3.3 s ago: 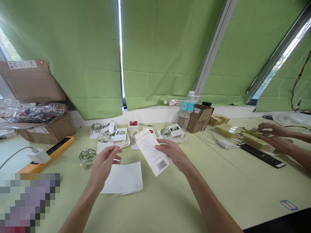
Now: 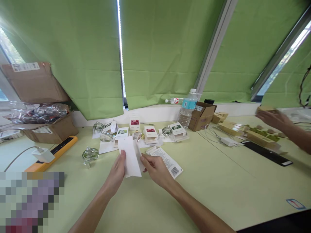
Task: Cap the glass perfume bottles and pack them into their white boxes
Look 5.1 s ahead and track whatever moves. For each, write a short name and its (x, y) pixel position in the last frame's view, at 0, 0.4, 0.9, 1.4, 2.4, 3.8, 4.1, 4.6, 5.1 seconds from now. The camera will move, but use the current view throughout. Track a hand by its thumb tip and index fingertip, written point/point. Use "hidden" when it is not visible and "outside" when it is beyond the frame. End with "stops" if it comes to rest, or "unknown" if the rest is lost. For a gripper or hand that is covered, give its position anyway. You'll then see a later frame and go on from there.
plain white cardboard box insert: (130, 157) (130, 156) (130, 157) (125, 154) (128, 153) (131, 167) (131, 168) (137, 162) (129, 169)
left hand: (124, 152)/(131, 152) (127, 152)/(132, 153) (127, 151)/(133, 153) (121, 148)/(127, 149) (132, 156)/(134, 152) (136, 164)/(136, 158) (135, 163)/(135, 163) (127, 153)/(134, 153) (131, 161)/(127, 160)
right hand: (142, 158)/(137, 167) (141, 158)/(137, 170) (141, 159)/(137, 168) (137, 170)/(136, 150) (139, 165)/(136, 154) (138, 171)/(136, 159) (136, 177)/(135, 168) (140, 165)/(140, 165) (159, 147)/(159, 147)

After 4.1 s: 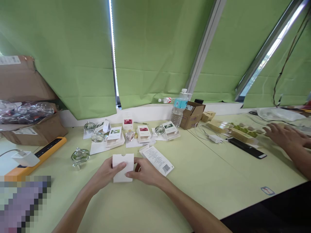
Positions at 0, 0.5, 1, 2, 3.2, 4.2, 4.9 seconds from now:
white perfume box with green flower print: (157, 160) (157, 160) (155, 162) (151, 164) (138, 154) (139, 173) (137, 179)
plain white cardboard box insert: (123, 168) (128, 161) (121, 169) (126, 163) (119, 166) (122, 175) (122, 175)
left hand: (127, 162)/(127, 162) (118, 152)/(126, 153) (123, 160)/(119, 160) (129, 164)/(129, 160) (132, 162)/(131, 153) (133, 163)/(129, 156) (133, 164)/(131, 153)
right hand: (127, 176)/(127, 168) (132, 164)/(132, 164) (152, 146)/(151, 146) (146, 162)/(156, 160) (150, 146)/(148, 143) (149, 146)/(145, 144) (142, 154)/(139, 154)

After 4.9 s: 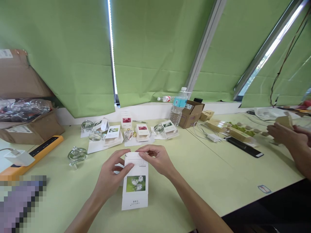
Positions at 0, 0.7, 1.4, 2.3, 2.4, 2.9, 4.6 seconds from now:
white perfume box with green flower print: (136, 179) (134, 184) (134, 187) (128, 181) (128, 181) (124, 179) (139, 148)
left hand: (132, 163)/(130, 152) (133, 165)/(132, 154) (135, 167)/(133, 154) (128, 158)/(126, 152) (128, 158)/(126, 153) (123, 154)/(122, 153) (115, 185)/(121, 160)
right hand: (141, 153)/(138, 154) (137, 157)/(138, 159) (136, 157)/(135, 159) (136, 159)/(132, 153) (136, 159)/(132, 154) (139, 153)/(132, 149) (145, 161)/(146, 148)

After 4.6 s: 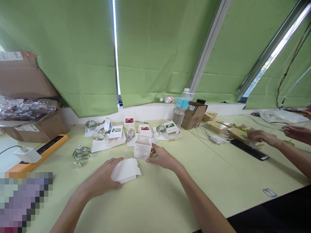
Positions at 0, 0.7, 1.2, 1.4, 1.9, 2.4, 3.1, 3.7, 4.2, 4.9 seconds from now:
white perfume box with green flower print: (142, 148) (145, 143) (145, 143) (145, 143) (145, 143) (145, 143) (145, 143) (145, 146) (133, 142) (143, 159)
plain white cardboard box insert: (126, 171) (130, 157) (133, 156) (134, 158) (133, 165) (136, 163) (138, 170) (137, 170) (140, 153) (145, 142)
left hand: (119, 183)/(124, 159) (129, 170)/(126, 146) (132, 163)/(127, 145) (128, 158)/(131, 148) (128, 169)/(133, 158) (120, 154)/(125, 151) (137, 149)/(140, 139) (137, 146)/(137, 140) (131, 155)/(132, 143) (136, 156)/(137, 144)
right hand: (147, 161)/(148, 148) (137, 180)/(130, 172) (137, 159)/(136, 157) (139, 159)/(136, 155) (137, 168)/(136, 156) (140, 165)/(138, 160) (141, 179)/(138, 163) (141, 178)/(138, 168) (147, 153)/(145, 148) (150, 145)/(150, 141)

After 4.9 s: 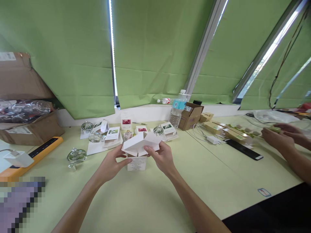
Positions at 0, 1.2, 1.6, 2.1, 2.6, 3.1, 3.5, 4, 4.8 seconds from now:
plain white cardboard box insert: (141, 144) (142, 143) (142, 143) (142, 145) (140, 146) (139, 147) (138, 148) stops
right hand: (146, 146)/(146, 143) (148, 145)/(149, 137) (148, 144)/(147, 136) (147, 145)/(146, 137) (147, 144)/(145, 139) (148, 146)/(146, 142) (149, 148)/(144, 146) (146, 153)/(141, 152) (144, 155)/(140, 155)

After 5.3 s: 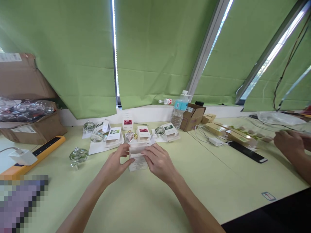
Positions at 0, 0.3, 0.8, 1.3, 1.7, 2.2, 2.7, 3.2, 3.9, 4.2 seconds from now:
white perfume box with green flower print: (138, 161) (138, 161) (138, 161) (138, 160) (138, 158) (136, 155) stops
round green-tinted glass perfume bottle: (79, 155) (79, 155) (79, 155) (79, 155) (79, 155) (79, 155) (79, 155) (79, 155) (82, 156) (86, 157)
left hand: (134, 159)/(131, 147) (134, 159)/(131, 147) (134, 159)/(131, 147) (132, 158)/(130, 146) (132, 158)/(129, 144) (131, 158)/(131, 148) (126, 152)/(125, 143) (78, 145)/(75, 142) (82, 156)/(80, 151) (87, 156)/(85, 152)
right hand: (147, 155)/(142, 155) (146, 155)/(142, 155) (146, 157)/(142, 158) (146, 156)/(141, 150) (143, 159)/(146, 143) (141, 158)/(141, 150) (149, 146)/(150, 137) (155, 150)/(151, 152) (150, 154)/(146, 156) (148, 157)/(146, 160)

